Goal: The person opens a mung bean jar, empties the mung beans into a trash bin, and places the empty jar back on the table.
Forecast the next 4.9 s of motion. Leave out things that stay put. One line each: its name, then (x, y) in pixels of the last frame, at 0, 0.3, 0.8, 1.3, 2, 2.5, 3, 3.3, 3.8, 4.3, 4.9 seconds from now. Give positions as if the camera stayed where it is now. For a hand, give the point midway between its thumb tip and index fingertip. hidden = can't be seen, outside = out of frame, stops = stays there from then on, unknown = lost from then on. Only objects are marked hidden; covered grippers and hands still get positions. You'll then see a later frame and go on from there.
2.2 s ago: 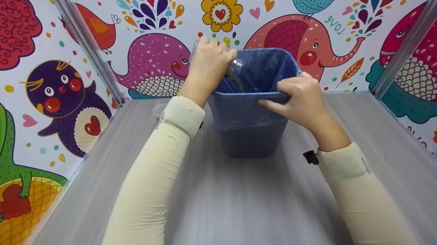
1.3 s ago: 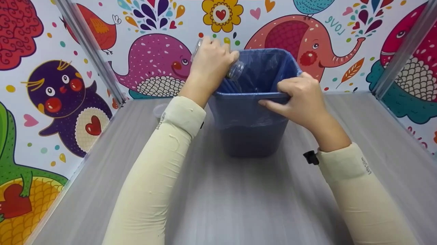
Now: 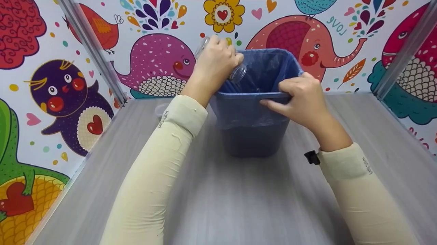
open clear plastic jar: (223, 60) (223, 59) (224, 60) (225, 59) (226, 60) (227, 58) (227, 59) (226, 58) (217, 56) (204, 59) (199, 66)
left hand: (230, 65) (229, 66) (231, 67) (232, 67) (233, 69) (238, 63) (238, 63) (236, 62) (229, 52) (212, 60) (207, 65)

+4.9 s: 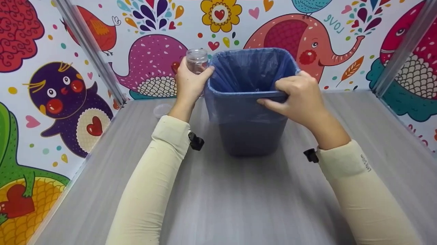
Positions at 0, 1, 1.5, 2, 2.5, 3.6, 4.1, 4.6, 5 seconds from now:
open clear plastic jar: (197, 66) (192, 94) (196, 107) (217, 129) (248, 150) (291, 159) (296, 153) (300, 147) (302, 141)
left hand: (204, 65) (201, 92) (204, 102) (229, 125) (261, 149) (301, 161) (306, 154) (308, 149) (310, 140)

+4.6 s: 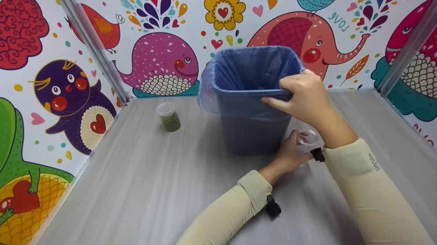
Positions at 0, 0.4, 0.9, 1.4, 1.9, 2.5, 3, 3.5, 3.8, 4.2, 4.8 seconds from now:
open clear plastic jar: (304, 146) (306, 140) stops
left hand: (312, 148) (314, 139) (316, 132) (314, 133) (305, 143) (281, 163) (244, 155) (198, 134) (174, 123) (160, 116) (164, 114)

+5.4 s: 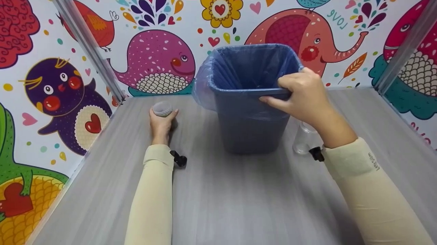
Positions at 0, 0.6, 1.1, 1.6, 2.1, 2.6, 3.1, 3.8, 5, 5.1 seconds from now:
lidded jar of mung beans: (165, 116) (166, 118) (169, 121) (176, 127) (186, 135) (197, 147) (204, 153) (226, 168) (248, 166) (249, 167)
left hand: (165, 112) (168, 116) (173, 120) (182, 126) (192, 135) (204, 147) (211, 154) (235, 169) (257, 168) (258, 168)
right hand: (275, 102) (275, 102) (274, 102) (275, 102) (274, 102) (275, 102) (275, 102) (274, 103) (270, 124) (261, 133)

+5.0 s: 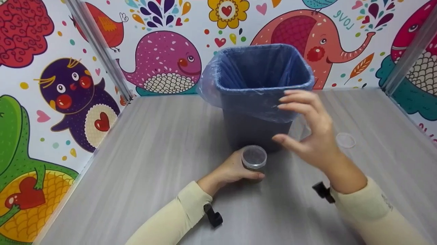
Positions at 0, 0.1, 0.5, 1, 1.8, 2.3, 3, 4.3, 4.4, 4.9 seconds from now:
right hand: (275, 122) (267, 131) (252, 146) (250, 156) (245, 161) (244, 161) (243, 163) stops

